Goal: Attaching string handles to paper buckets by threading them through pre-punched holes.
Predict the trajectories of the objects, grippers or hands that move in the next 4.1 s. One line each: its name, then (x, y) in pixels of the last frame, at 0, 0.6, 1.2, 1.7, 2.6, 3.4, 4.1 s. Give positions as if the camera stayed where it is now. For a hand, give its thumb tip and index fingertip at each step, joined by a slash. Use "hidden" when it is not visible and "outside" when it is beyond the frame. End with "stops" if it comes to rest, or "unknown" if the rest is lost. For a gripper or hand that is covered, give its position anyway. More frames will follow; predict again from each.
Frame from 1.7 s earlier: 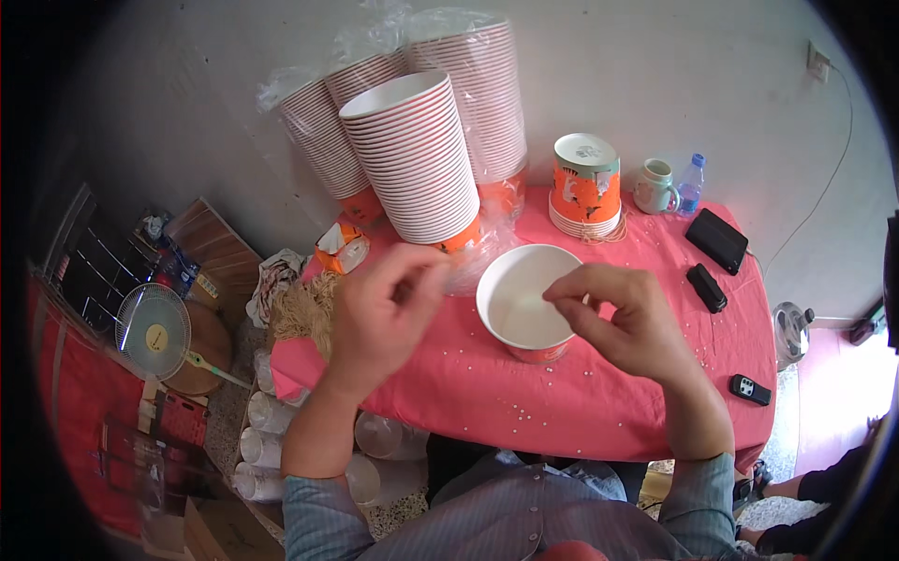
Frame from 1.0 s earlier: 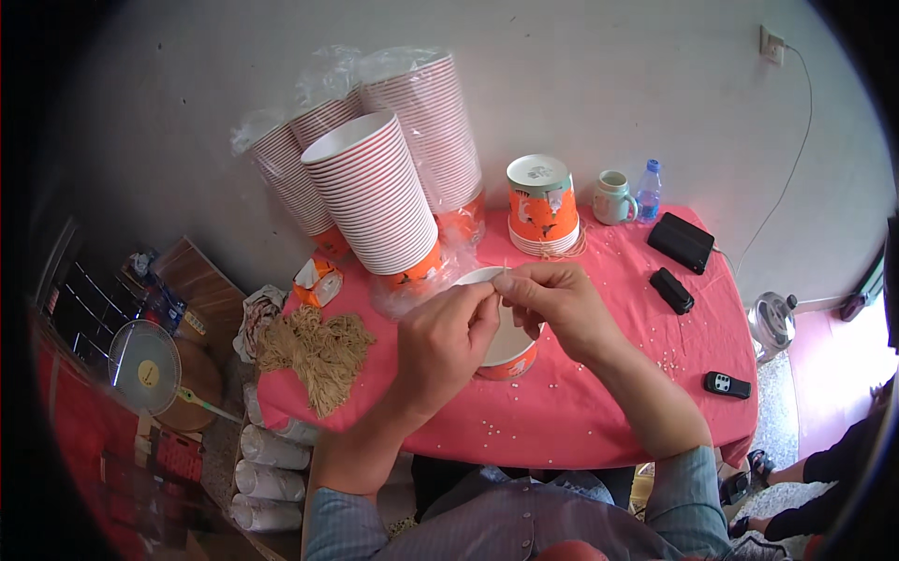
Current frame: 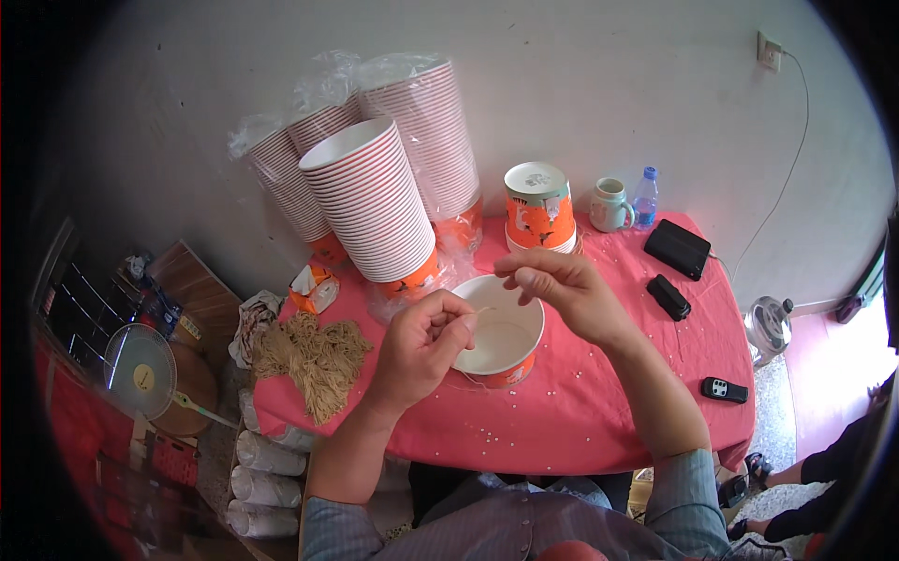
orange paper bucket with white inside: (496, 332) (496, 332) (496, 332) (496, 332) (496, 332) (489, 330) (457, 339)
piece of tan string: (476, 313) (475, 315) (470, 317) (470, 340) (448, 322) (512, 333) (469, 330)
left hand: (471, 320)/(472, 322) (461, 328)/(460, 328) (459, 325)/(461, 327) (457, 351)/(455, 350) (447, 332)/(443, 333) (465, 376)/(473, 362) (455, 351)/(448, 316)
right hand: (522, 272)/(503, 264) (501, 287)/(492, 300) (488, 309)/(484, 313) (480, 322)/(496, 334) (471, 331)/(482, 360) (529, 279)/(516, 288) (478, 338)/(479, 330)

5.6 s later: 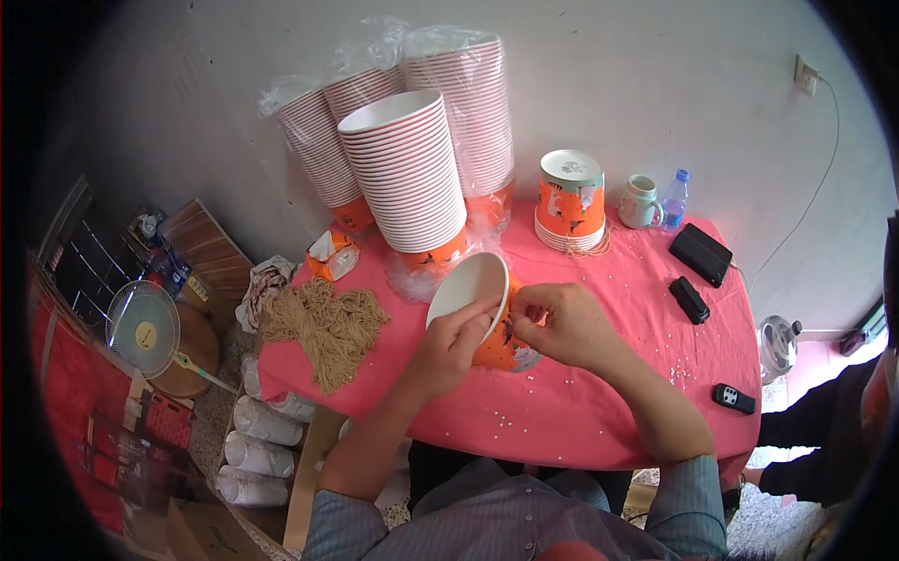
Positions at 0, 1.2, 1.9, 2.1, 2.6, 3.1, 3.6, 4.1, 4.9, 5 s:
orange paper bucket with white inside: (482, 313) (476, 311) (447, 311) stops
piece of tan string: (514, 316) (516, 282) (563, 274) (555, 282) (539, 275) (523, 303) (522, 302) (522, 300) (513, 323) (512, 325)
left hand: (491, 317)/(500, 294) (507, 258)/(513, 260) (536, 277)/(533, 281) (528, 290)/(525, 296) (518, 289)/(515, 300) (513, 280)/(509, 294) (507, 278)/(504, 290) (498, 292)/(502, 292) (500, 305)/(504, 301) (500, 309)/(504, 302)
right hand: (521, 323)/(525, 317) (525, 302)/(520, 273) (604, 245)/(588, 234) (590, 236)/(576, 231) (573, 248)/(570, 234) (526, 301)/(531, 293) (523, 295)/(528, 291) (537, 279)/(541, 277) (511, 307)/(518, 304) (511, 304)/(514, 307)

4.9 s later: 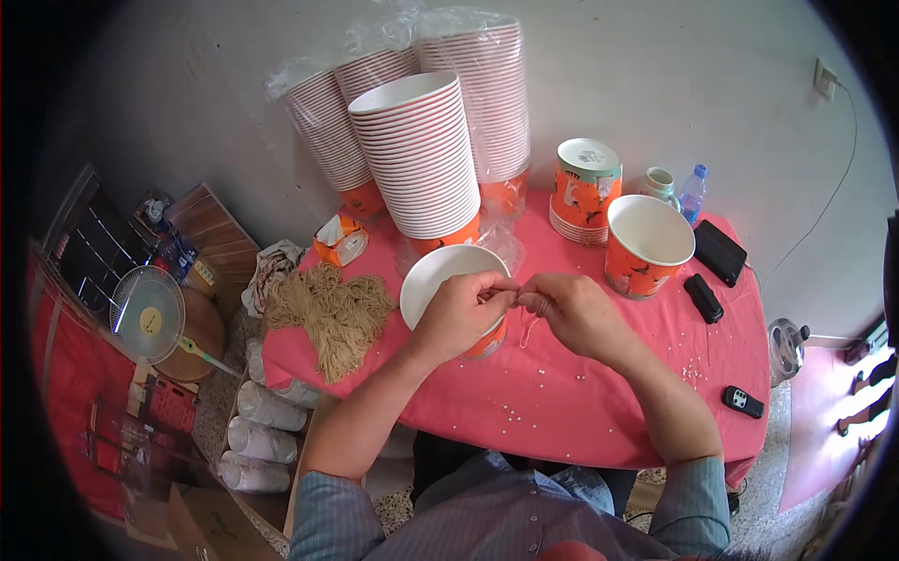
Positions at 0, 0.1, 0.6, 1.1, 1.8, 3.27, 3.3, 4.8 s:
left hand: (512, 296)/(516, 292) (513, 301)/(517, 293) (515, 299)/(514, 294) (503, 287)/(508, 288) (497, 290)/(500, 299) (506, 308)/(504, 312) (506, 309)/(504, 313) (498, 288)/(498, 291)
right hand: (524, 299)/(531, 296) (525, 296)/(527, 299) (526, 293)/(533, 295) (530, 283)/(518, 283) (523, 296)/(522, 287) (518, 297)/(515, 300) (519, 297)/(516, 300) (520, 299)/(519, 292)

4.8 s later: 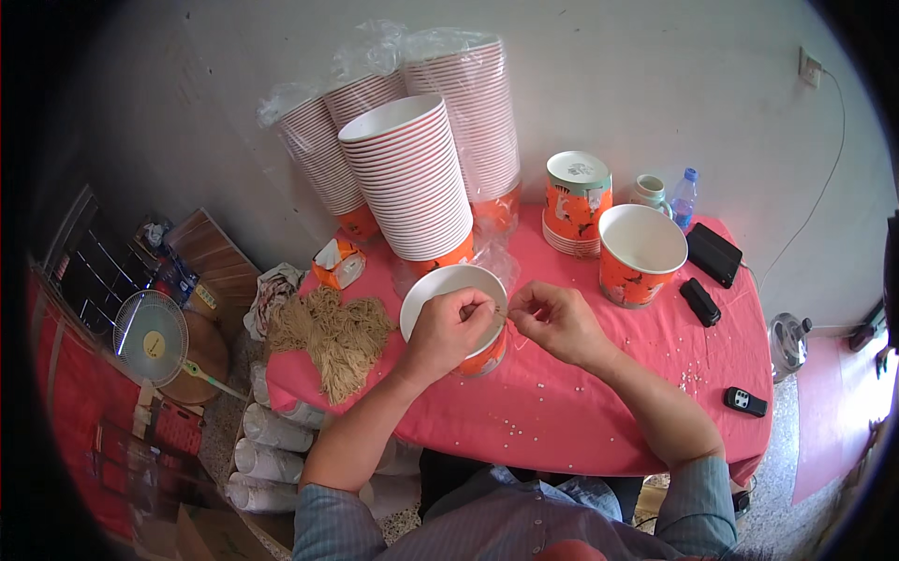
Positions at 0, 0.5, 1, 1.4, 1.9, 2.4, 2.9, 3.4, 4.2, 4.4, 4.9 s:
left hand: (493, 306)/(493, 309) (491, 305)/(492, 309) (491, 311)/(487, 315) (497, 319)/(497, 325) (496, 312)/(498, 317) (497, 309)/(497, 311) (493, 302)/(493, 301) (496, 302)/(495, 302) (511, 317)/(510, 304) (521, 325)/(520, 310) (520, 327)/(518, 317)
right hand: (515, 316)/(514, 309) (515, 314)/(514, 307) (516, 312)/(514, 301) (514, 313)/(511, 303) (514, 318)/(508, 307) (515, 316)/(513, 309) (512, 323)/(512, 319) (524, 310)/(526, 310) (531, 315)/(533, 322) stops

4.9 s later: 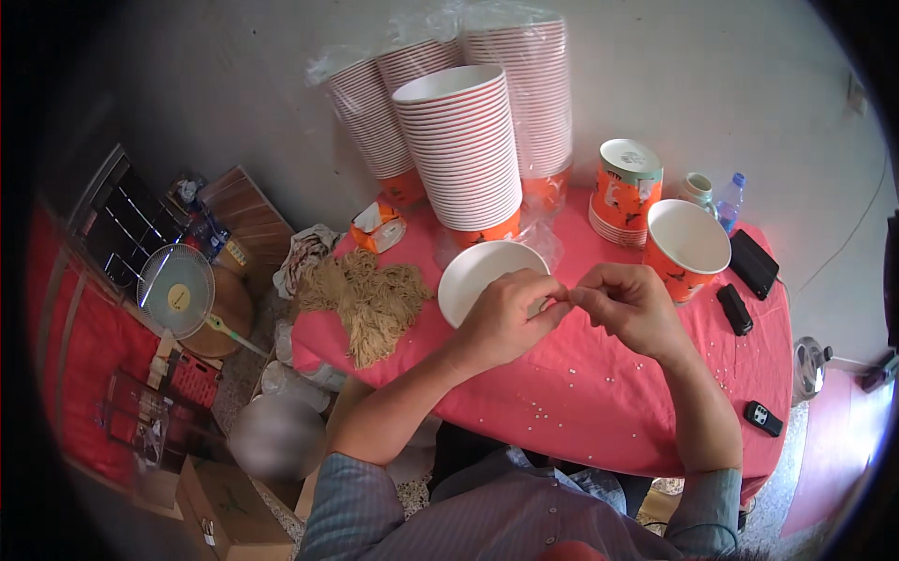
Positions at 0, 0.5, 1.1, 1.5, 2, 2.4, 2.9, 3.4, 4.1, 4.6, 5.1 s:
orange paper bucket with white inside: (493, 293) (494, 292) (489, 284) (486, 286) (522, 297) (535, 325) (552, 338) (554, 321) (565, 304) (566, 303) (556, 306)
piece of tan string: (566, 299) (567, 292) (587, 277) (636, 265) (612, 300) (544, 291) (555, 297) (567, 264) (588, 274) (591, 276) (589, 284)
left hand: (562, 308)/(562, 298) (547, 314)/(546, 311) (537, 314)/(534, 314) (537, 312)/(528, 317) (561, 330)/(561, 302) (491, 319)/(490, 301) (496, 334)/(499, 327) (503, 321)/(506, 301) (572, 351)/(547, 282) (582, 352)/(555, 295) (577, 356)/(562, 307)
right hand: (578, 296)/(578, 304) (596, 278)/(601, 293) (648, 245)/(648, 268) (716, 231)/(694, 230) (669, 255)/(648, 252) (555, 299)/(548, 294) (562, 303)/(560, 297) (577, 272)/(575, 271) (581, 274)/(572, 281) (599, 267)/(587, 277) (587, 287)/(585, 297)

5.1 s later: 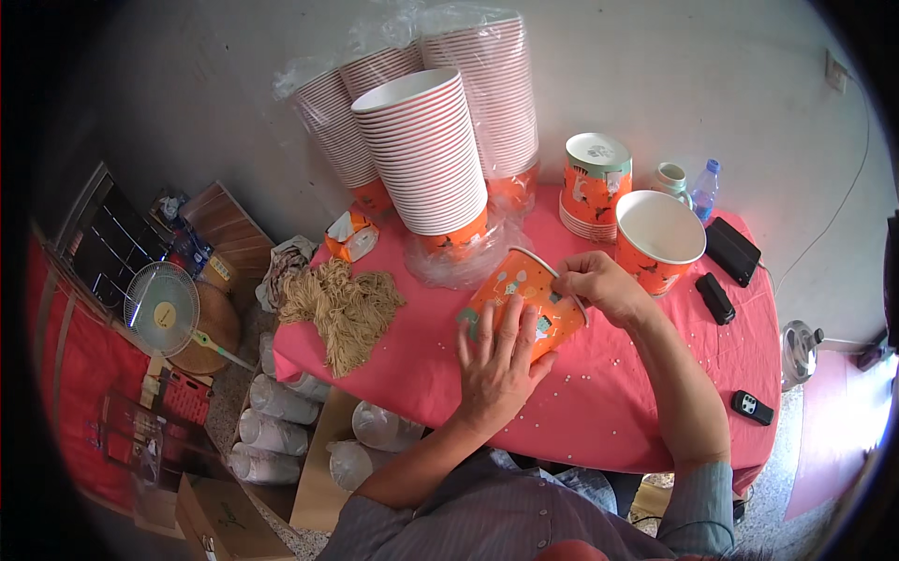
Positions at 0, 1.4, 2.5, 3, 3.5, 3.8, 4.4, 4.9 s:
orange paper bucket with white inside: (527, 306) (545, 306) (565, 311) (565, 311) (565, 311) (565, 311) (572, 310) (574, 319)
piece of tan string: (558, 282) (505, 304) (518, 292) (519, 293) (515, 294) (527, 296) (612, 283) (632, 284)
left hand: (551, 355)/(530, 306) (487, 322)/(484, 300) (504, 294)/(500, 291) (517, 289)/(515, 293) (513, 292)/(508, 298) (490, 293)/(486, 292) (510, 306)/(511, 286) (518, 336)/(518, 308)
right hand: (556, 285)/(555, 295) (526, 317)/(509, 304) (536, 309)/(534, 289) (531, 310)/(528, 281) (526, 302)/(525, 289) (537, 297)/(535, 292) (539, 307)/(543, 305) (540, 312)/(544, 311)

